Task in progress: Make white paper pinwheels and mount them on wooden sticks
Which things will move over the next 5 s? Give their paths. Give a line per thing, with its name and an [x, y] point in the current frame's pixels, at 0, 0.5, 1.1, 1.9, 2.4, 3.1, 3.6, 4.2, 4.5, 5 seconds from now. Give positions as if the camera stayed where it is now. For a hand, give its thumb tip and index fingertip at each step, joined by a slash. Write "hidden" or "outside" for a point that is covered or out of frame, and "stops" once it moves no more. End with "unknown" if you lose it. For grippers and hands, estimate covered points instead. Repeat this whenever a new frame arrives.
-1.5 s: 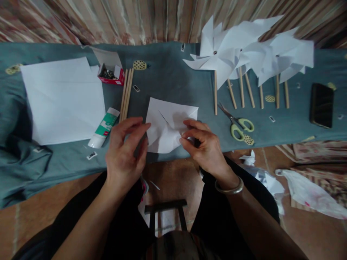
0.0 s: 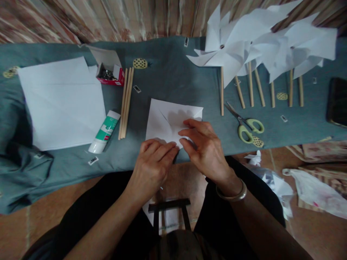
white paper pinwheel: [173, 130] [173, 131] [171, 129] [175, 131] [175, 139] [171, 140] stops
left hand: [175, 157]/[181, 149] [173, 157]/[181, 147] [140, 138]/[156, 134] [173, 154]/[180, 148] [169, 154]/[175, 148] [174, 163]/[177, 158] [171, 168]/[175, 163] [173, 170]/[179, 160] stops
right hand: [184, 139]/[175, 136] [182, 142]/[172, 136] [184, 143]/[171, 134] [199, 123]/[192, 108] [213, 150]/[204, 146] [200, 160]/[193, 151] [195, 163]/[189, 157] [183, 154]/[181, 147] [182, 152]/[178, 149] [181, 150]/[177, 147]

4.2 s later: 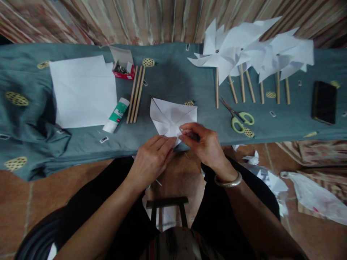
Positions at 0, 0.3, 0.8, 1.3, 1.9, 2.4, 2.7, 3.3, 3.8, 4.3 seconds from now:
left hand: [172, 149]/[177, 141] [173, 150]/[178, 144] [173, 150]/[178, 143] [174, 149]/[178, 142] [175, 148]/[176, 143] [174, 148]/[176, 144] [173, 148]/[175, 145] [173, 148]/[176, 144] [174, 148]/[176, 144] [169, 142]/[174, 140]
right hand: [181, 137]/[179, 131] [180, 135]/[177, 132] [179, 134]/[176, 131] [177, 134]/[174, 132] [177, 135]/[173, 136] [177, 137]/[170, 131] [175, 138]/[170, 133] [176, 137]/[171, 130] [180, 132]/[171, 127] [197, 117]/[191, 107]

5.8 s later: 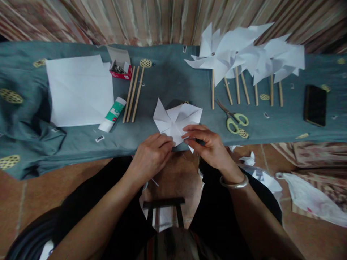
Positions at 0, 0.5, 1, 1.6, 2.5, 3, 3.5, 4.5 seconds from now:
left hand: [172, 149]/[175, 145] [172, 148]/[178, 139] [172, 146]/[176, 140] [171, 145]/[175, 140] [170, 146]/[174, 142] [171, 145]/[174, 141] [165, 139]/[170, 136] [181, 140]/[178, 133]
right hand: [185, 141]/[182, 140] [181, 134]/[178, 129] [180, 132]/[178, 130] [180, 132]/[177, 131] [176, 136]/[170, 131] [184, 132]/[172, 125] [199, 119]/[194, 110] [205, 142]/[202, 130]

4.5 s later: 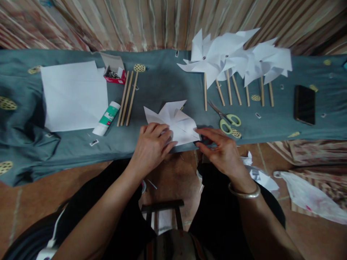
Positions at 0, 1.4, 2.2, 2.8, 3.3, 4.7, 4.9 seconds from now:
left hand: [175, 142]/[172, 135] [171, 146]/[173, 136] [171, 146]/[174, 136] [171, 146]/[174, 137] [170, 146]/[173, 137] [161, 129]/[165, 125] [163, 124]/[168, 124]
right hand: [198, 143]/[195, 132] [175, 125]/[173, 127] [173, 126]/[172, 125] [175, 126]/[168, 126] [173, 130]/[168, 128] [180, 132]/[169, 127] [182, 131]/[170, 127]

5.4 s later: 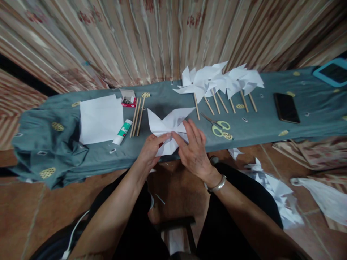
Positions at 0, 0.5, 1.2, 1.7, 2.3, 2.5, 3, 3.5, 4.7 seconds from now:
white paper pinwheel: [171, 131] [169, 130] [171, 127] [184, 131] [187, 132] [188, 133] [186, 134] [177, 123] [91, 116]
left hand: [175, 135]/[173, 132] [172, 131]/[171, 131] [171, 128]/[167, 126] [186, 131]/[180, 127] [190, 135]/[184, 131] [189, 137]/[185, 134] [187, 135]/[183, 133] [180, 125]/[175, 122] [92, 118]/[88, 116]
right hand: [182, 146]/[171, 133] [181, 147]/[169, 133] [189, 136]/[200, 114] [184, 134]/[189, 125] [188, 134]/[191, 126] [188, 135]/[190, 127] [187, 136]/[190, 127] [198, 126]/[198, 120] [134, 101]/[133, 104]

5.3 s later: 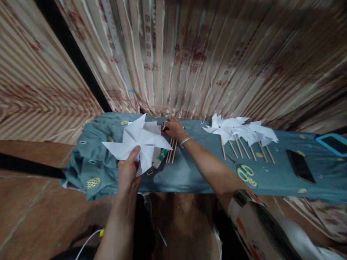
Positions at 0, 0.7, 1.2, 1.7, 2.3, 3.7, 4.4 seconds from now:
white paper pinwheel: [138, 144] [141, 145] [145, 146] [182, 150] [198, 148] [197, 150] [222, 160]
small metal thumbtack: hidden hidden [178, 129] [212, 154] [212, 154] [213, 162] [223, 161]
left hand: [139, 147]/[135, 143] [143, 148]/[138, 143] [146, 148]/[141, 143] [184, 152]/[178, 149] [200, 148]/[194, 145] [199, 151]/[193, 147] [223, 161]/[218, 158]
right hand: [167, 130]/[166, 129] [169, 128]/[166, 128] [178, 131]/[176, 131] [213, 161]/[209, 159] [212, 158]/[209, 158] [213, 165]/[211, 165] [224, 163]/[224, 163]

